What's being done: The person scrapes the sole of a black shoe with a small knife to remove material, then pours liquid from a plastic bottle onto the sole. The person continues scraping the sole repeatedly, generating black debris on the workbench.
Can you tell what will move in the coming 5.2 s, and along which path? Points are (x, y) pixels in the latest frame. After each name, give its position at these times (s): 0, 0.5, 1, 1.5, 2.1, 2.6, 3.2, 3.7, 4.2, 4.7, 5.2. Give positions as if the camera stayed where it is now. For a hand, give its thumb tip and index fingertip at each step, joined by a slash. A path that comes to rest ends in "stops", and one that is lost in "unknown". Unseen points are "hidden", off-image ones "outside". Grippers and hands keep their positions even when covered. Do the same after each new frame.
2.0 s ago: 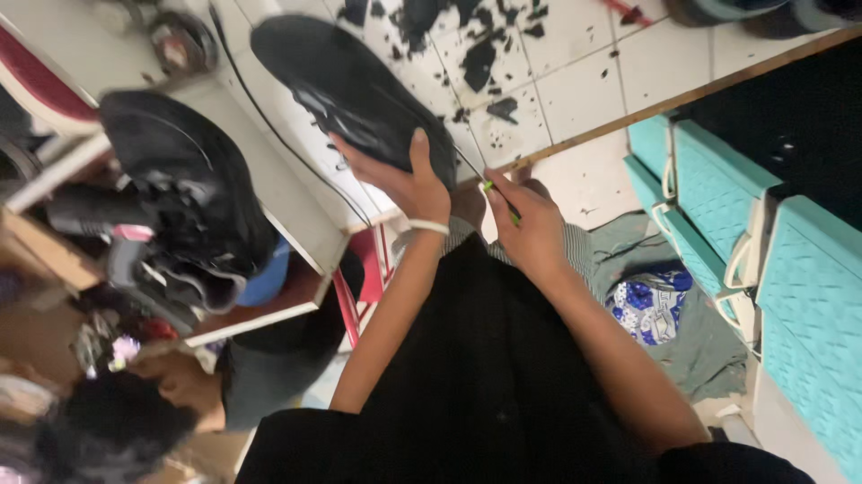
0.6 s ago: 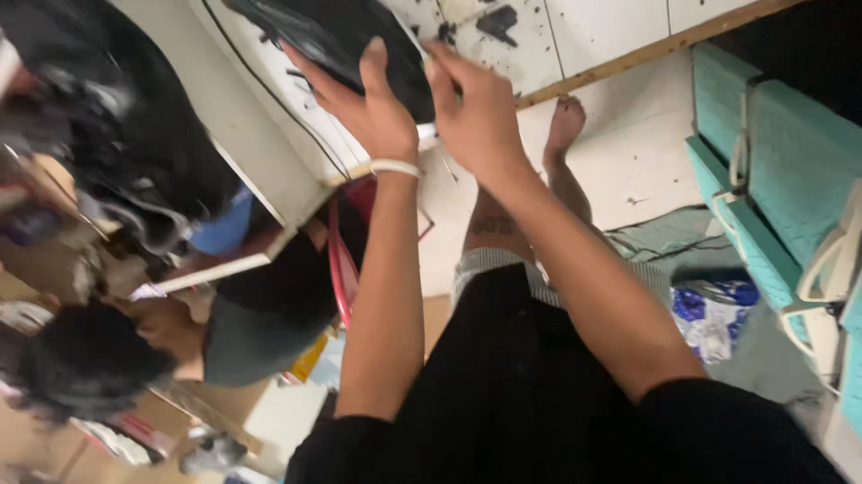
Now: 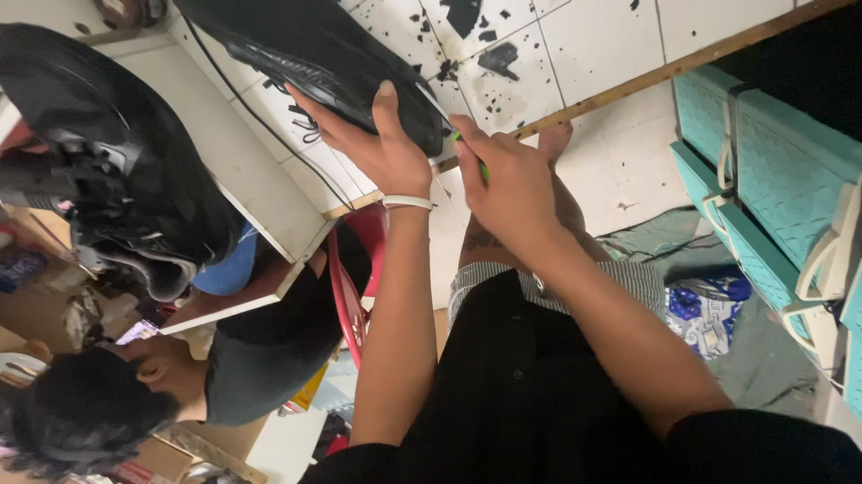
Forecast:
black shoe with worn sole: (330, 65) (333, 77) (322, 73) (322, 70) (337, 70) (341, 69) (326, 58) (348, 71) (350, 71) (353, 71) (363, 80)
small green-handled knife: (457, 134) (439, 130) (441, 128) (434, 119) (453, 127) (460, 147) (449, 124) (424, 108) (412, 71) (445, 127) (438, 128)
left hand: (384, 95)/(287, 89) (382, 95)/(282, 98) (374, 92)/(281, 99) (367, 86)/(276, 93) (367, 77)/(277, 79) (369, 69)/(276, 70) (351, 54)/(243, 76) (316, 41)/(222, 40) unknown
right hand: (462, 147)/(453, 118) (449, 149)/(446, 121) (447, 144)/(443, 114) (443, 132)/(435, 102) (458, 137)/(447, 107) (462, 149)/(447, 116) (456, 139)/(443, 111) (436, 141)/(431, 106) (429, 103)/(416, 64) (449, 141)/(441, 110) (443, 136)/(436, 102)

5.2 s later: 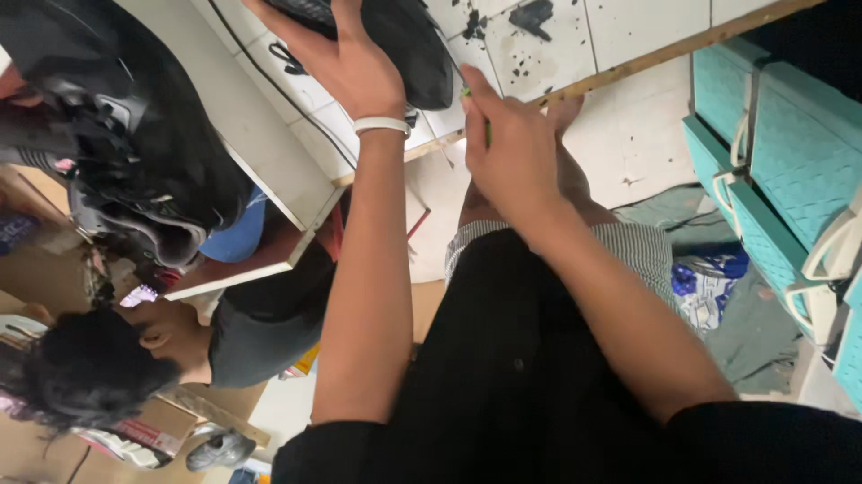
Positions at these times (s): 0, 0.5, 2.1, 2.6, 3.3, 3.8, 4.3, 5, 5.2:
black shoe with worn sole: (388, 35) (374, 25) (408, 52) (415, 51) (354, 8) outside (299, 19) outside hidden
small green-handled knife: (466, 91) (475, 79) (453, 68) (470, 67) (530, 109) (537, 136) (477, 15) stops
left hand: outside outside outside outside outside outside/(231, 16) (345, 97)/(292, 76) outside/(86, 16) unknown
right hand: (472, 100)/(466, 63) (470, 92)/(463, 49) (471, 84)/(449, 49) (458, 78)/(448, 49) (515, 94)/(516, 52) (565, 93)/(580, 43) outside unknown

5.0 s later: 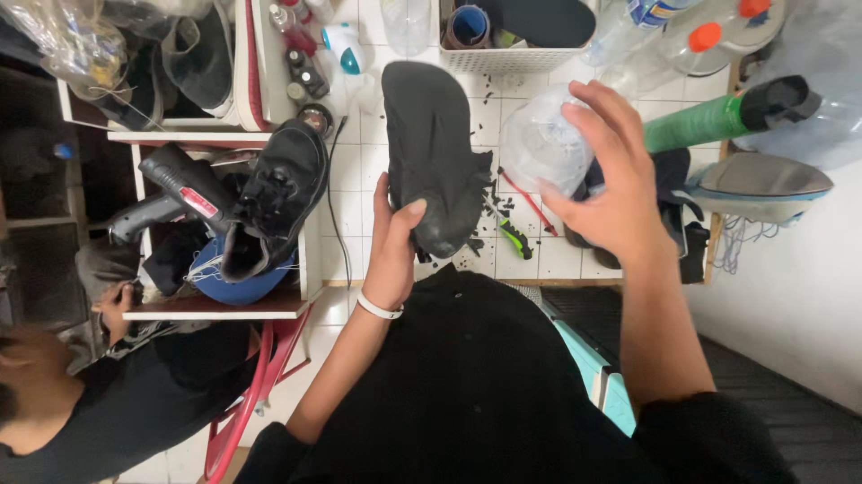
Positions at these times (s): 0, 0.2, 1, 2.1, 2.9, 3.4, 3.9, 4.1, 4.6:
black shoe with worn sole: (431, 155) (445, 143) (450, 146) (449, 152) (448, 203) (447, 207) (448, 195) (450, 195) (445, 186)
clear cut plastic bottle: (548, 142) (541, 141) (497, 135) (514, 130) (464, 148) (465, 149) (468, 151) (474, 152) (552, 123)
left hand: (416, 205)/(389, 175) (423, 185)/(398, 159) (417, 167)/(423, 149) (412, 173)/(435, 157) (416, 178)/(434, 172) (407, 170)/(456, 157) (447, 201)/(421, 172) (455, 207)/(423, 174) (421, 225)/(405, 195)
right hand: (545, 176)/(569, 111) (543, 174)/(546, 128) (535, 154)/(487, 140) (522, 160)/(535, 93) (492, 164)/(442, 149) (489, 161)/(436, 160) (487, 169)/(440, 167) (498, 168)/(448, 165) (525, 144)/(584, 101)

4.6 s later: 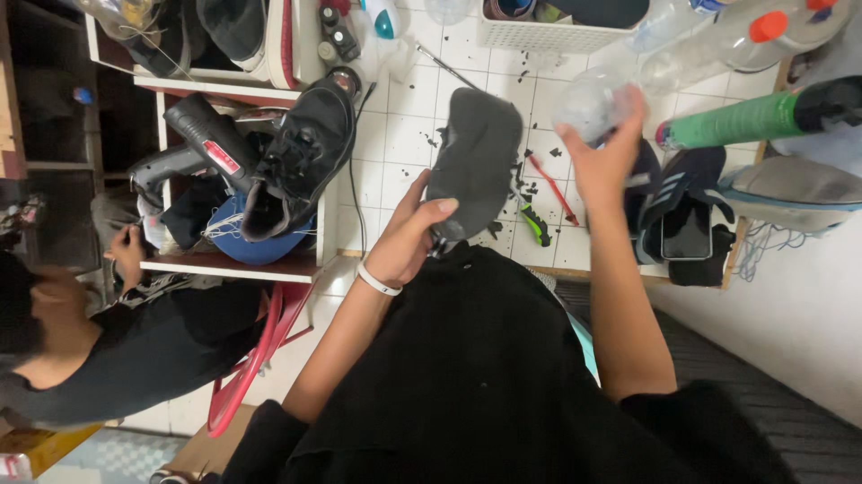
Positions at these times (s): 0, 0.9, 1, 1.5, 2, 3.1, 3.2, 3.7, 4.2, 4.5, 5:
black shoe with worn sole: (475, 164) (465, 185) (464, 185) (458, 188) (450, 186) (435, 162) (443, 163) (445, 165) (438, 168) (436, 172) (438, 177)
small green-handled knife: (529, 216) (545, 207) (546, 206) (531, 261) (489, 256) (495, 239) (499, 245) (498, 249) (485, 233) (485, 233) (487, 221)
clear cut plastic bottle: (593, 108) (554, 110) (554, 110) (554, 110) hidden hidden hidden hidden hidden hidden hidden
left hand: (451, 201)/(433, 170) (478, 225)/(419, 191) (472, 217)/(425, 189) (473, 235)/(424, 187) (463, 236)/(420, 181) (461, 234)/(409, 183) (447, 210)/(396, 178) (454, 157)/(409, 134) (445, 160)/(404, 136) stops
right hand: (560, 127)/(629, 86) (531, 235)/(550, 216) (527, 232)/(543, 215) (518, 294)/(522, 260) (486, 279)/(488, 258) (486, 258)/(489, 246) (487, 263)/(491, 250) (489, 257)/(485, 245) (478, 242)/(478, 228) (474, 241)/(477, 226) (472, 232)/(478, 216)

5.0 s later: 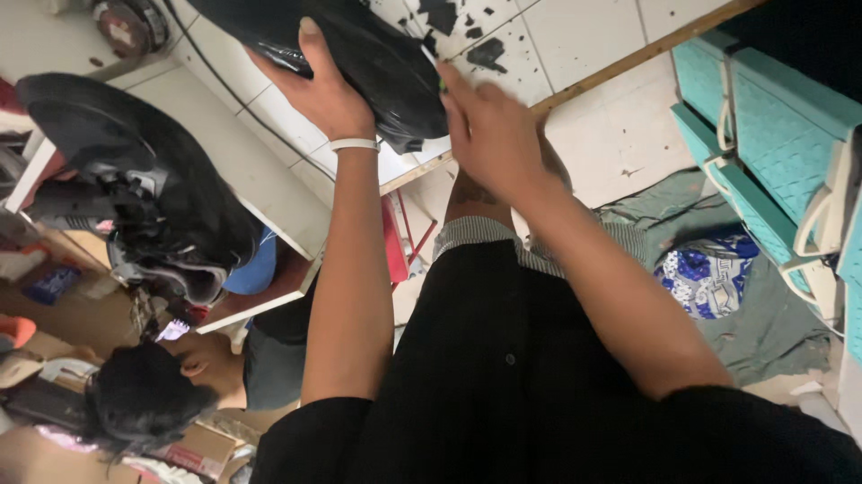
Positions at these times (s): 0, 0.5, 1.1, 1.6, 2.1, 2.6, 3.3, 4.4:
black shoe with worn sole: (343, 47) (332, 43) (325, 41) (329, 43) (334, 54) (340, 56) (345, 67) (358, 66)
small green-handled knife: (442, 81) (455, 102) (447, 92) (481, 122) (480, 129) (467, 116) (455, 115) (447, 105)
left hand: (301, 26)/(246, 20) (298, 27)/(243, 20) (297, 31)/(249, 20) (292, 28)/(243, 15) (291, 29)/(247, 17) (293, 28)/(249, 17) (294, 35)/(250, 22) (286, 36)/(235, 26)
right hand: (448, 102)/(439, 67) (463, 118)/(452, 86) (452, 112)/(442, 75) (484, 141)/(472, 109) (485, 140)/(469, 113) (471, 129)/(460, 100) (461, 123)/(449, 93) (450, 112)/(432, 81)

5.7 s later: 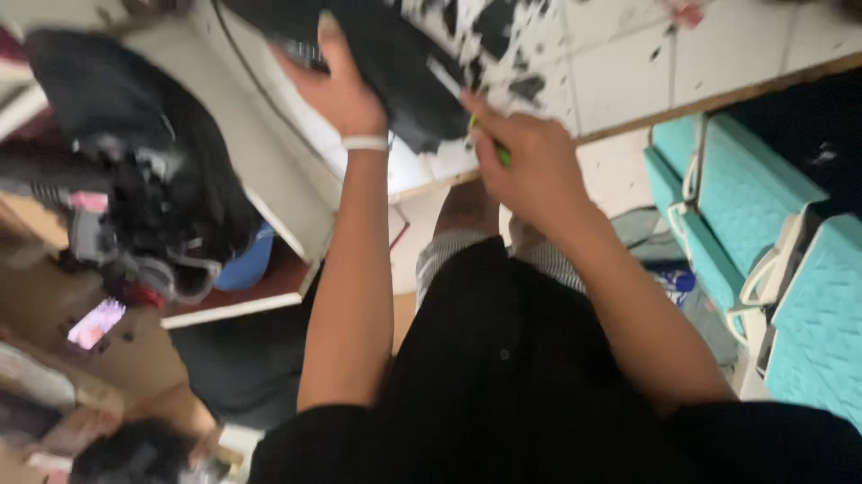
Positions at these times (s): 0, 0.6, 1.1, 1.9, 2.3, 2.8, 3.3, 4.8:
black shoe with worn sole: (377, 56) (381, 57) (351, 30) (365, 45) (352, 39) (372, 40) (371, 43) (384, 41)
small green-handled knife: (473, 118) (434, 67) (469, 113) (434, 54) (442, 70) (460, 65) (463, 78) (468, 84)
right hand: (472, 120)/(457, 79) (440, 98)/(438, 62) (471, 122)/(458, 84) (437, 69)/(431, 37) (449, 85)/(439, 53) (458, 84)/(446, 51) (462, 90)/(451, 57) (470, 104)/(461, 69)

